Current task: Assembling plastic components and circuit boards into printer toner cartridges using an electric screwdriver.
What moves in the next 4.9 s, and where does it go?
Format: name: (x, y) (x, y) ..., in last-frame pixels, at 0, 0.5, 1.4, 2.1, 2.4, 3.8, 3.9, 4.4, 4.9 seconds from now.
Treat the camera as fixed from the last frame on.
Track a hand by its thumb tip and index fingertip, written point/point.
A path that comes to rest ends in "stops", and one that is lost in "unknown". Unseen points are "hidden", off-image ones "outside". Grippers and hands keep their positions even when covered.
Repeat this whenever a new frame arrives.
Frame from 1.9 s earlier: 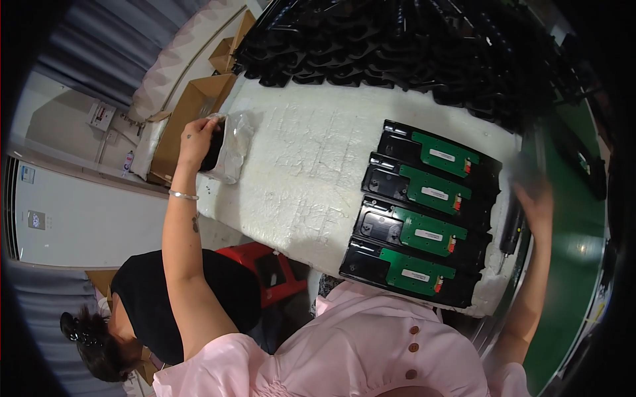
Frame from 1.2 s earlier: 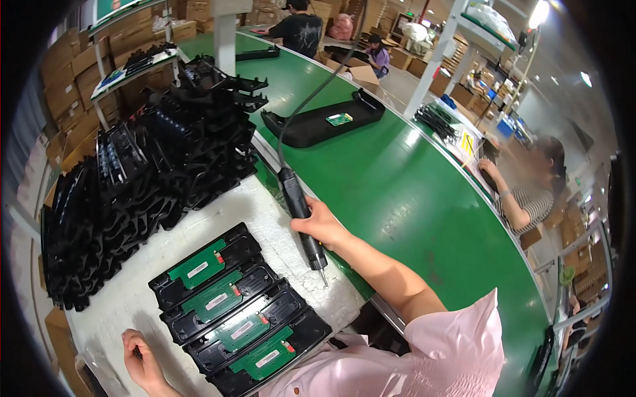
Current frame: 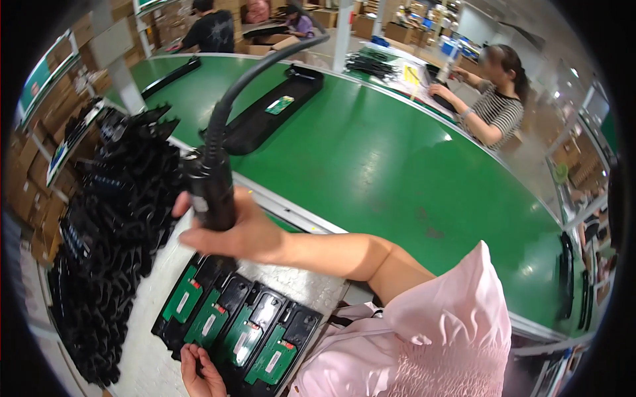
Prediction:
black corded electric screwdriver: (213, 206) (222, 270) (201, 308) (132, 257) (137, 251) (175, 294) (173, 296) (120, 282) (116, 284)
handful of small black screws: hidden hidden hidden (222, 331) hidden hidden hidden (208, 335) (206, 335)
left hand: (183, 352)/(184, 342) (183, 340)/(186, 332) (181, 327)/(193, 323) (202, 322)/(214, 302) (200, 325)/(207, 312) (178, 330)/(184, 322) (175, 331)/(183, 321) (190, 324)/(200, 311) (192, 323)/(194, 314)
right hand: (187, 244)/(182, 211) (169, 359)/(141, 320) (184, 363)/(137, 320) (127, 259)/(118, 245) (131, 256)/(124, 243) (137, 337)/(112, 299) (139, 338)/(113, 303) (118, 282)/(111, 273) (120, 289)/(112, 283)

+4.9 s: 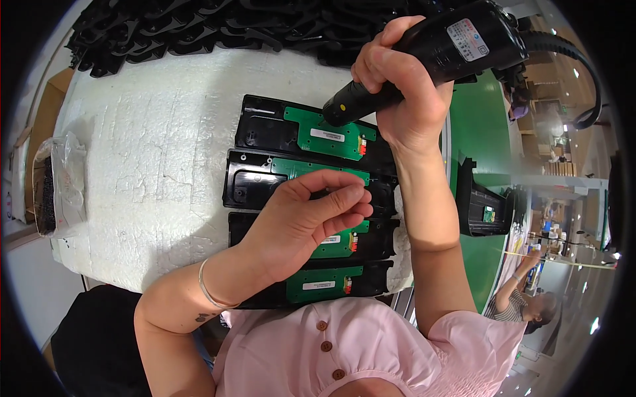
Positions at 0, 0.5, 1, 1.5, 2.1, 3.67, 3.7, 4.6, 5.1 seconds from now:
black corded electric screwdriver: (419, 62) (489, 188) (461, 111) (418, 55) (489, 134) (479, 112) (490, 134) (388, 30) (354, 16)
handful of small black screws: (332, 208) (325, 202) (318, 197) hidden hidden hidden hidden (335, 208) hidden
left hand: (349, 186)/(360, 181) (312, 150)/(328, 159) (309, 147)/(351, 164) (347, 177)/(361, 183) (312, 147)/(327, 151) (327, 163)/(338, 163) (326, 162)/(339, 163) (340, 177)/(364, 176) (349, 180)/(363, 172)
right hand: (385, 56)/(387, 37) (550, 249)/(588, 196) (470, 98)/(475, 58) (394, 36)/(394, 21) (530, 144)/(548, 85) (465, 90)/(476, 65) (488, 122)/(504, 89) (343, 6)/outside (304, 4)/outside

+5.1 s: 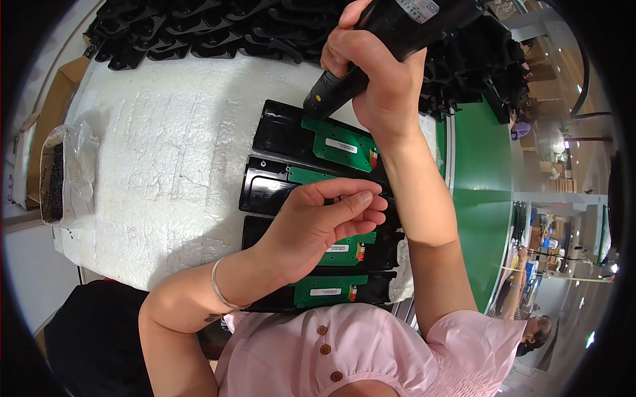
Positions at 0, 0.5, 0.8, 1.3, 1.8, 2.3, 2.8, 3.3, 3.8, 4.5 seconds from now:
black corded electric screwdriver: (383, 42) (484, 121) (498, 188) (443, 108) (429, 104) (492, 176) (509, 229) (501, 223) (455, 133) (501, 201)
left hand: (364, 192)/(376, 184) (329, 153)/(342, 148) (324, 149)/(342, 151) (361, 199)/(382, 209) (353, 192)/(374, 201) (362, 197)/(371, 198) (351, 185)/(364, 181) (357, 184)/(380, 196) (361, 201)/(381, 215) (356, 188)/(363, 187)
right hand: (340, 25)/(350, 14) (501, 102)/(489, 53) (554, 245)/(586, 185) (419, 99)/(417, 68) (390, 100)/(393, 76) (483, 200)/(528, 145) (550, 267)/(570, 235) (528, 255)/(561, 220) (439, 119)/(446, 95) (515, 225)/(553, 186)

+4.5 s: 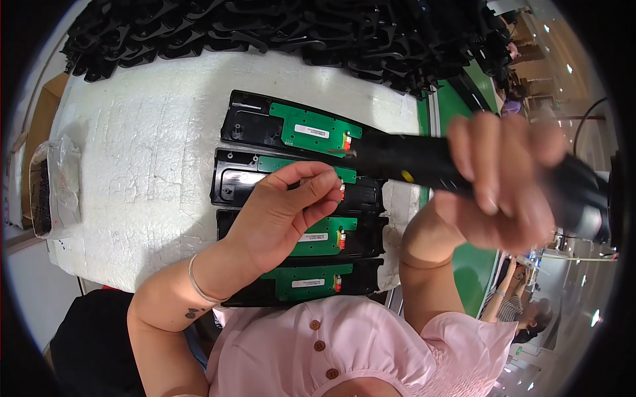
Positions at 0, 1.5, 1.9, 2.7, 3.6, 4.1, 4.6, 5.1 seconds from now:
black corded electric screwdriver: (477, 171) (436, 111) (487, 179) (485, 226) (456, 106) (451, 102) (490, 175) (476, 232)
left hand: (322, 172)/(330, 171) (329, 191)/(339, 198) (323, 182)/(336, 181) (321, 185)/(335, 180) (335, 201)/(347, 211) (330, 200)/(342, 192) (314, 186)/(328, 188) (337, 203)/(358, 210)
right hand: (498, 199)/(542, 149) (410, 103)/(415, 84) (498, 189)/(521, 144) (532, 277)/(559, 239) (438, 87)/(446, 74) (427, 88)/(432, 78) (494, 176)/(519, 144) (481, 249)/(530, 210)

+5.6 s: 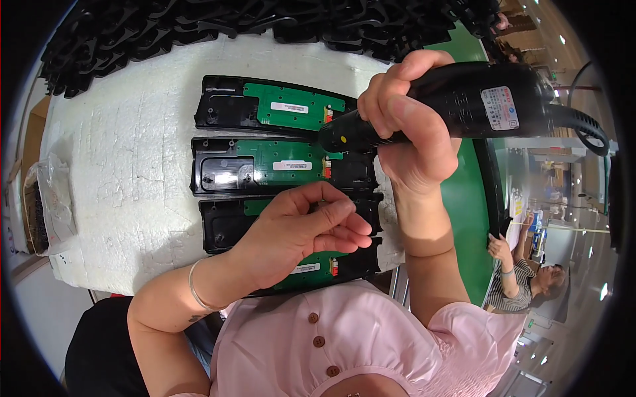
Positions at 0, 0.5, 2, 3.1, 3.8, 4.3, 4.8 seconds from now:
black corded electric screwdriver: (431, 107) (423, 98) (434, 128) (483, 231) (467, 135) (453, 123) (491, 231)
handful of small black screws: (316, 207) hidden (333, 235) hidden (314, 215) hidden hidden
left hand: (342, 201)/(356, 209) (322, 182)/(333, 177) (343, 205)/(364, 211) (314, 174)/(330, 177) (322, 185)/(344, 188) (334, 199)/(348, 190) (321, 181)/(335, 179)
right hand: (400, 100)/(403, 67) (383, 102)/(392, 65) (411, 118)/(418, 80) (538, 290)/(568, 244) (445, 122)/(454, 94) (428, 114)/(432, 93) (535, 283)/(567, 243)

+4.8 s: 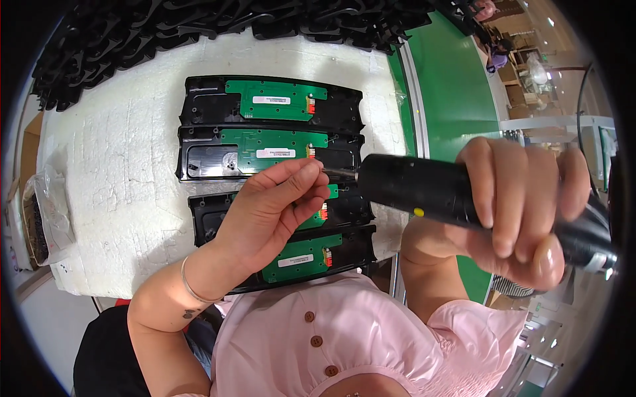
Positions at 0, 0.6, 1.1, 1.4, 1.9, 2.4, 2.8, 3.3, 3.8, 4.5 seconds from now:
black corded electric screwdriver: (479, 198) (435, 134) (421, 130) (416, 125) (453, 260) (403, 134) (386, 125) (439, 217) (430, 271) (337, 104)
handful of small black screws: hidden (323, 247) hidden hidden hidden (288, 238) hidden hidden hidden (259, 265)
left hand: (305, 168)/(320, 165) (329, 210)/(354, 209) (288, 207)/(300, 206) (258, 195)/(272, 185) (270, 199)/(288, 200) (280, 215)/(312, 210) (271, 223)/(286, 234) (256, 210)/(272, 194) (247, 214)/(270, 204) (252, 231)/(280, 242)
right hand: (535, 252)/(566, 206) (426, 127)/(424, 74) (373, 132)/(379, 94) (355, 132)/(364, 96) (499, 344)/(557, 282) (364, 131)/(362, 66) (322, 131)/(331, 89) (459, 253)/(548, 193) (487, 347)/(556, 305) (287, 110)/(280, 64)

